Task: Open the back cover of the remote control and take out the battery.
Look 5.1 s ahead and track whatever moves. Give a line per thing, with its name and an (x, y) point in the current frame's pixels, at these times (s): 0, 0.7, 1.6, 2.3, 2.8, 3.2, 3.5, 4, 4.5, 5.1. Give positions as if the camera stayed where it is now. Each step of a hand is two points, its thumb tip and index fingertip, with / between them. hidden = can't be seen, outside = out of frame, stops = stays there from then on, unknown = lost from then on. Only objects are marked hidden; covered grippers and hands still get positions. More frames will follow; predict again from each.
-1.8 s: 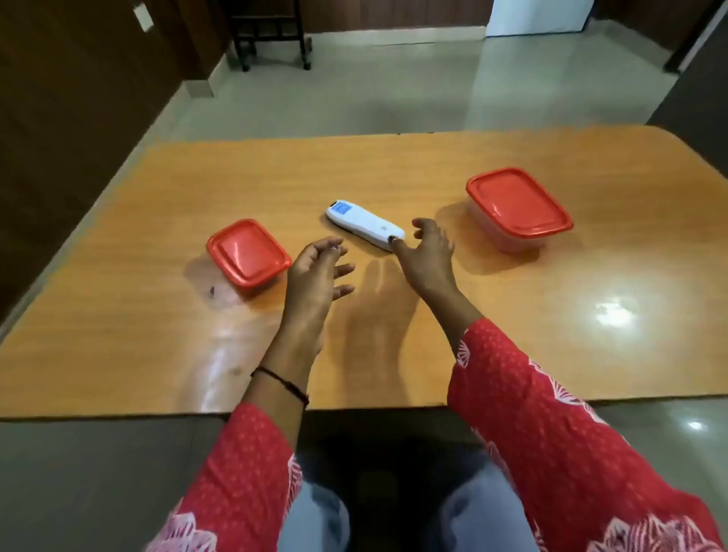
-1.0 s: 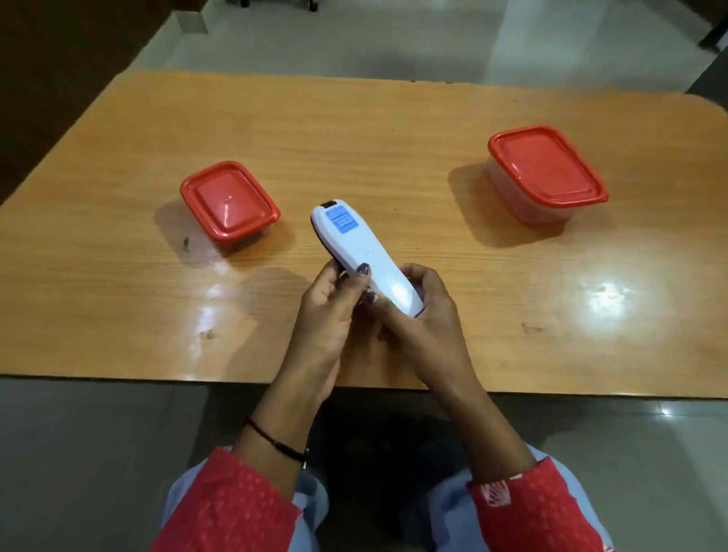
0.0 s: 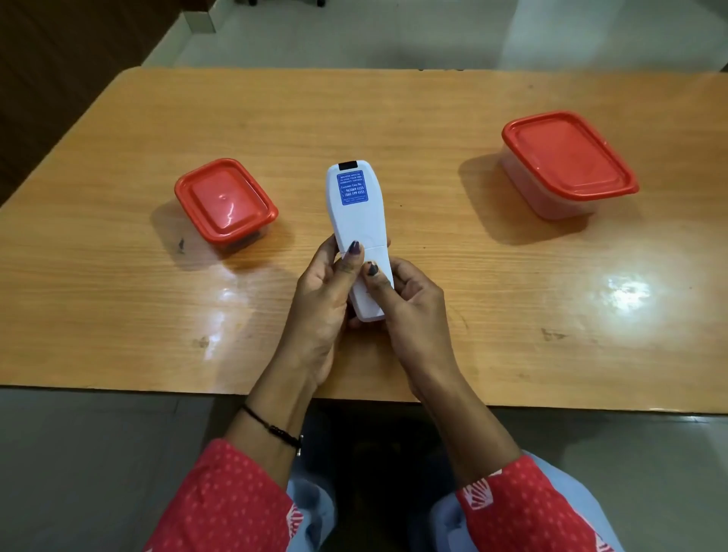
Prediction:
white remote control: (361, 239) (412, 274) (415, 272) (410, 280) (387, 262) (374, 257) (383, 261) (395, 274) (363, 234) (387, 217)
white battery cover: (371, 290) (420, 228) (423, 220) (432, 231) (446, 224) (486, 230) (480, 242) stops
blue battery: hidden hidden hidden hidden (407, 221) (384, 216) (393, 221) (427, 243) (377, 255) (403, 273)
blue battery: hidden hidden hidden hidden (396, 218) (373, 214) (383, 220) (419, 235) (386, 250) (412, 271)
left hand: (362, 245)/(369, 228) (405, 289)/(402, 252) (416, 291)/(402, 254) (411, 291)/(403, 242) (384, 274)/(374, 235) (373, 260)/(364, 235) (385, 268)/(373, 239) (389, 276)/(390, 243) (355, 244)/(336, 205) (391, 254)/(372, 200)
right hand: (366, 265)/(360, 257) (419, 235)/(401, 235) (419, 239)/(407, 237) (408, 232)/(446, 204) (438, 228)/(463, 191) (473, 236)/(517, 219) (473, 257)/(504, 231) (442, 227)/(452, 190) (391, 267)/(401, 256) (399, 243)/(390, 252)

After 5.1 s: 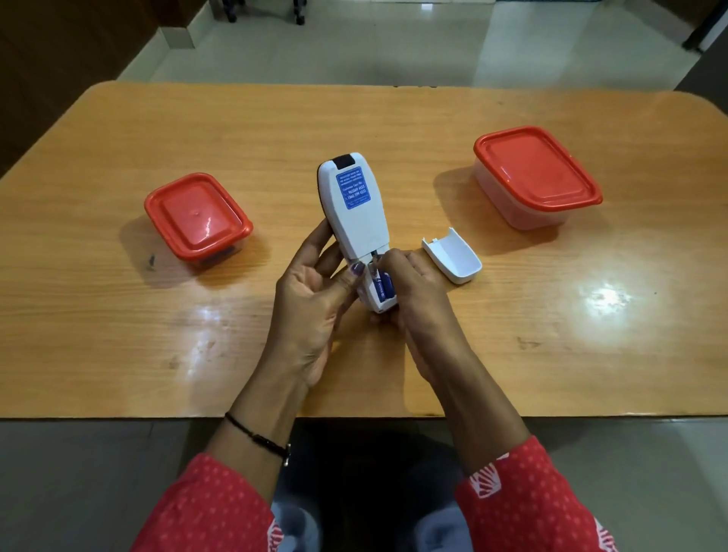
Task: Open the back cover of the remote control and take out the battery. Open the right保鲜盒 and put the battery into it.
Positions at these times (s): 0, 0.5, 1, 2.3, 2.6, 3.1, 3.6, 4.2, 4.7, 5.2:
white remote control: (361, 231) (371, 231) (333, 247) (335, 257) stops
blue battery: (379, 286) (380, 289) (360, 284) (399, 305) (399, 312) (400, 323) stops
blue battery: (388, 283) (389, 287) (349, 270) (345, 273) (345, 276) (349, 284) (373, 289) (402, 294) stops
large clear plastic container: (527, 203) (527, 203) (527, 203) (527, 203) (527, 203) (527, 203) (527, 203) (527, 203) (517, 195) (450, 373)
large red lid: (537, 168) (537, 168) (537, 168) (537, 168) (537, 168) (537, 168) (537, 168) (537, 168) (539, 164) (483, 284)
left hand: (366, 267)/(346, 214) (372, 273)/(352, 216) (328, 262)/(306, 224) (359, 284)/(321, 231) (357, 298)/(316, 230) (357, 294)/(319, 235) (359, 296)/(328, 239) (362, 302)/(320, 237) (403, 267)/(405, 230) (415, 284)/(455, 261)
right hand: (373, 257)/(366, 265) (376, 258)/(364, 262) (384, 272)/(358, 259) (401, 276)/(398, 266) (364, 254)/(342, 251) (333, 257)/(344, 261) (322, 261)/(335, 263) (415, 283)/(407, 272) (522, 209)/(526, 176) (460, 436)/(468, 355)

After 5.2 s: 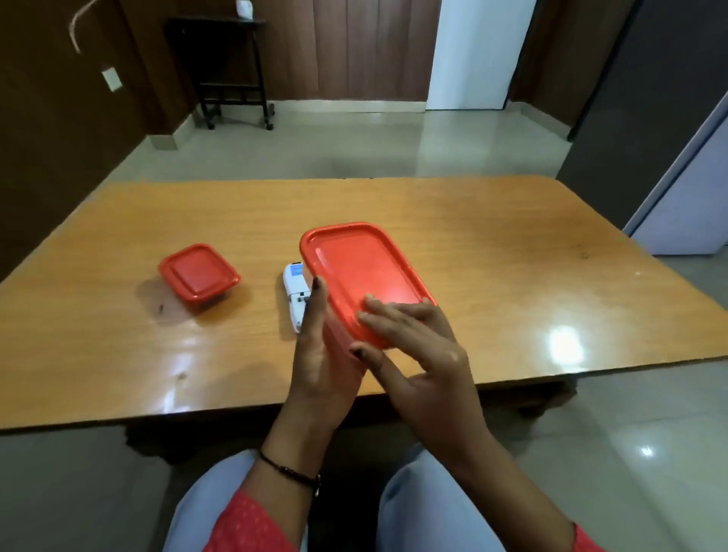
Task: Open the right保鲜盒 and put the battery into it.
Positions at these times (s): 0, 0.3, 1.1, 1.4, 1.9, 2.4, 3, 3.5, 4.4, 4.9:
blue battery: (347, 335) (347, 335) (347, 335) (347, 335) (347, 335) (347, 335) (347, 335) (359, 334) (452, 315) (452, 315)
blue battery: (351, 319) (351, 319) (351, 319) (351, 319) (351, 319) (351, 319) (351, 319) (383, 298) (469, 319) (469, 319)
large clear plastic container: (353, 322) (313, 423) (305, 475) (358, 502) (456, 330) (470, 308) stops
large red lid: (366, 279) (308, 364) (300, 428) (409, 333) (543, 298) (540, 303) (530, 308) (530, 308) (522, 304) (499, 273)
left hand: (329, 276)/(364, 278) (232, 361)/(324, 346) (233, 437)/(334, 399) (323, 525)/(358, 430) (445, 341)/(443, 327) (451, 318)/(429, 307) (358, 332)/(345, 314) (375, 331)/(352, 318) (453, 309)/(427, 280) (445, 312)/(432, 292)
right hand: (356, 346)/(357, 308) (379, 423)/(349, 390) (379, 472)/(341, 446) (505, 316)/(469, 321) (573, 335)/(585, 330) (542, 340)/(549, 313) (396, 311)/(385, 300) (392, 298)/(393, 298) (515, 321)/(566, 300) (490, 293)/(492, 265)

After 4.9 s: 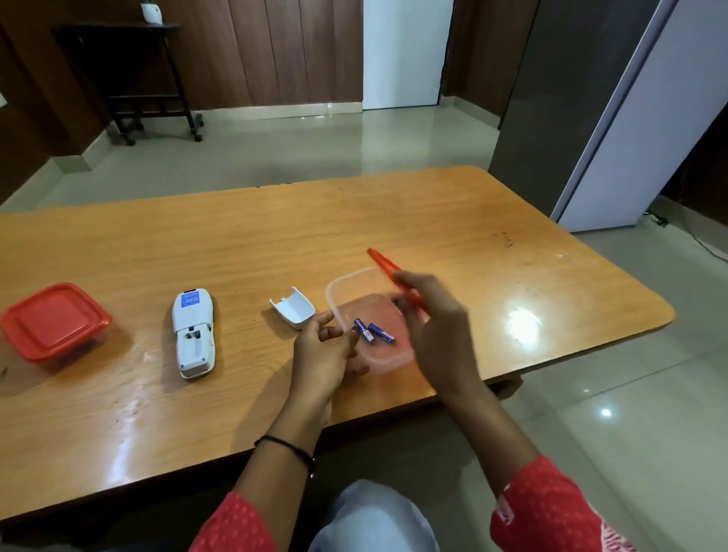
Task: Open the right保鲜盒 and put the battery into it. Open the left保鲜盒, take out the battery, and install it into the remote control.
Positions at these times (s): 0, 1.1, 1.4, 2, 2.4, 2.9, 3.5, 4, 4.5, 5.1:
large clear plastic container: (379, 319) (376, 342) (381, 338) (345, 335) (387, 352) (425, 375) (476, 241) (462, 195) (456, 188) (455, 174)
large red lid: (397, 279) (377, 309) (381, 309) (344, 323) (387, 340) (424, 366) (477, 227) (463, 179) (457, 172) (456, 161)
left hand: (355, 328)/(341, 306) (354, 322)/(349, 311) (345, 322)/(333, 300) (289, 281)/(290, 274) (309, 270)/(333, 277) (415, 238)/(385, 316) (456, 203)/(455, 207) (445, 172)/(437, 172) (439, 161)/(432, 165) (412, 151)/(419, 147)
right hand: (397, 301)/(394, 270) (427, 303)/(422, 289) (440, 300)/(418, 302) (424, 303)/(399, 362) (496, 300)/(457, 369) (534, 279)/(546, 372) (530, 216)/(519, 228) (493, 170)/(495, 173) (489, 164)/(485, 165) (470, 155)/(456, 152)

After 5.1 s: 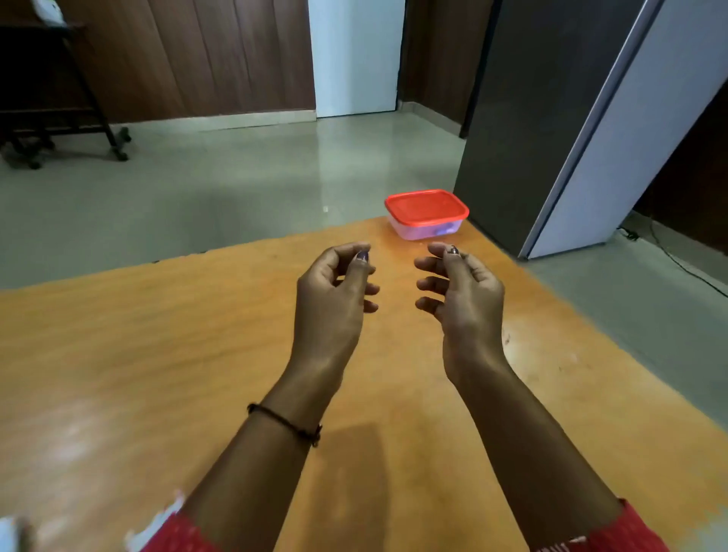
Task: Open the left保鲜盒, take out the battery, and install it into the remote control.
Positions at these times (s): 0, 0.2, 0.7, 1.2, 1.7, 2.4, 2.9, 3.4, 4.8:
left hand: (357, 255)/(368, 245) outside unknown
right hand: (450, 254)/(428, 248) outside/(284, 551) unknown

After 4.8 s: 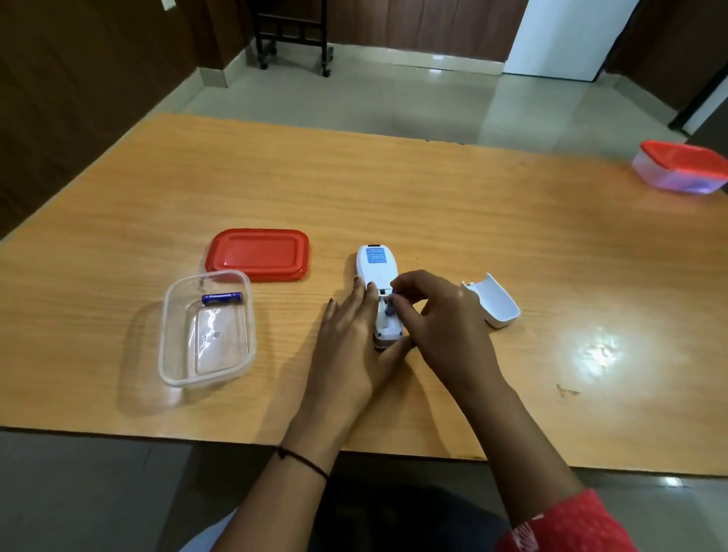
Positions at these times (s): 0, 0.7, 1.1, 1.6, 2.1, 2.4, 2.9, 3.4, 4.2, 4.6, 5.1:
blue battery: (222, 298) (222, 298) (222, 298) (222, 298) (222, 298) (208, 301) (364, 287) (404, 311) (387, 311) (380, 310) (379, 311)
left hand: (413, 327)/(371, 272) (402, 332)/(376, 276) (397, 328)/(377, 278) (397, 335)/(378, 275) (166, 325)/(149, 275) (173, 329)/(158, 284) (333, 304)/(343, 255) (398, 342)/(374, 279) (385, 333)/(372, 281) (392, 334)/(371, 279) (384, 331)/(371, 283)
right hand: (394, 296)/(391, 289) (395, 309)/(395, 319) (394, 314)/(388, 319) (389, 298)/(389, 303) (228, 300)/(217, 286) (214, 293)/(218, 293) (374, 303)/(363, 275) (414, 302)/(407, 289) (377, 309)/(373, 307) (395, 313)/(379, 289) (382, 309)/(369, 310)

